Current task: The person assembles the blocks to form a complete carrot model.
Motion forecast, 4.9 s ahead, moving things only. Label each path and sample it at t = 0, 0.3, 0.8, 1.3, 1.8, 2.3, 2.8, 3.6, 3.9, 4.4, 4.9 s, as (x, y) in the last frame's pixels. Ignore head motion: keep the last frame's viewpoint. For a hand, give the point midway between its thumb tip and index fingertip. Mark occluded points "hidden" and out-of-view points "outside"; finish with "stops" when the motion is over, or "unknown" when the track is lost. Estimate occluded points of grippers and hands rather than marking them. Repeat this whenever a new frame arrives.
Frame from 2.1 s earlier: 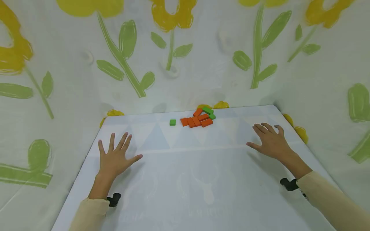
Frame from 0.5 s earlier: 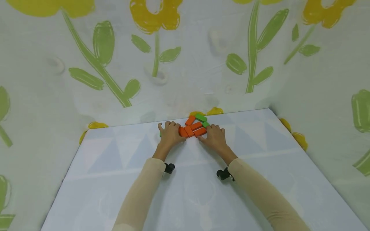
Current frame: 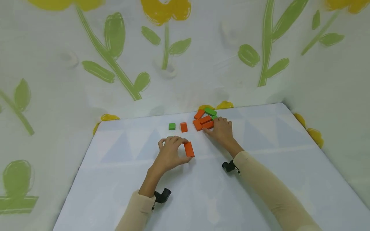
orange rectangular block: (189, 150) (185, 165) (183, 168) stops
orange rectangular block: (208, 125) (209, 125) (214, 128) (204, 152) (196, 165) (192, 167) stops
left hand: (189, 151) (184, 166) (183, 170) stops
right hand: (209, 127) (210, 127) (214, 130) (203, 153) (195, 168) (192, 170) (192, 161) (204, 120) (205, 121) (206, 119) (207, 122)

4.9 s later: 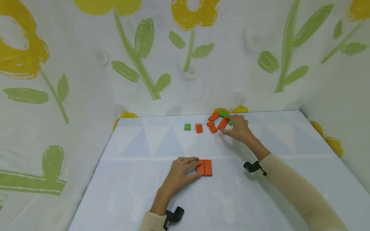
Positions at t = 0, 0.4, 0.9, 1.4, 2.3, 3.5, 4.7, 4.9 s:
orange rectangular block: (223, 124) (220, 134) (218, 155) (216, 166) stops
small orange square block: (213, 130) (213, 130) (213, 130) (213, 130) (213, 130) (216, 133) (212, 166) (211, 171)
right hand: (223, 125) (220, 135) (217, 155) (216, 168) (220, 143) (216, 134) (212, 170) (210, 176)

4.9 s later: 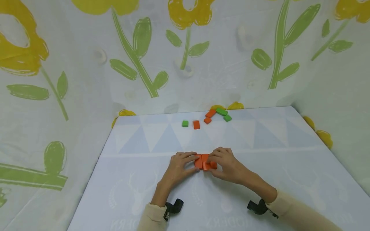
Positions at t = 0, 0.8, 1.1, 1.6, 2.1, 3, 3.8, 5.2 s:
small orange square block: (209, 165) (204, 173) stops
small orange square block: (208, 121) (208, 121) (208, 121) (208, 121) (207, 120) (211, 131) (214, 168) (212, 172)
right hand: (208, 169) (205, 176) (206, 172) (211, 132) (208, 121) (212, 133) (216, 170) (214, 167)

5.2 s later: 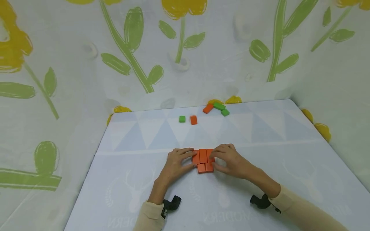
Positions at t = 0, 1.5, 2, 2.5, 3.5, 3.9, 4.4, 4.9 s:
orange rectangular block: (208, 108) (208, 108) (207, 109) (207, 110) (208, 143) (210, 160) (210, 174) (208, 177)
right hand: (211, 163) (205, 116) (207, 108) (209, 110) (211, 145) (213, 164) (213, 176) (211, 179)

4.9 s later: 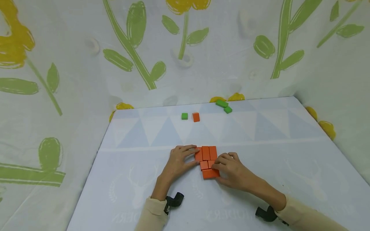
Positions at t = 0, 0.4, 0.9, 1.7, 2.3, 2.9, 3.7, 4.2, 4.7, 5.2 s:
orange triangular block: (196, 117) (196, 117) (196, 117) (196, 117) (196, 117) (202, 117) (208, 123) (214, 149) (213, 169) (212, 178)
right hand: (213, 175) (212, 176) (213, 175) (202, 118) (195, 116) (203, 117) (209, 126) (216, 152) (216, 172) (215, 181)

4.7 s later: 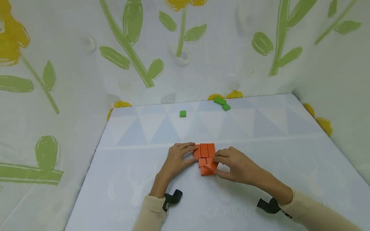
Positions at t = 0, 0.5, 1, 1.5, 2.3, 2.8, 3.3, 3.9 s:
orange triangular block: (211, 167) (210, 175) (210, 177) stops
right hand: (214, 170) (213, 178) (213, 180) (211, 181) (208, 159) (204, 134) (195, 116) (210, 100)

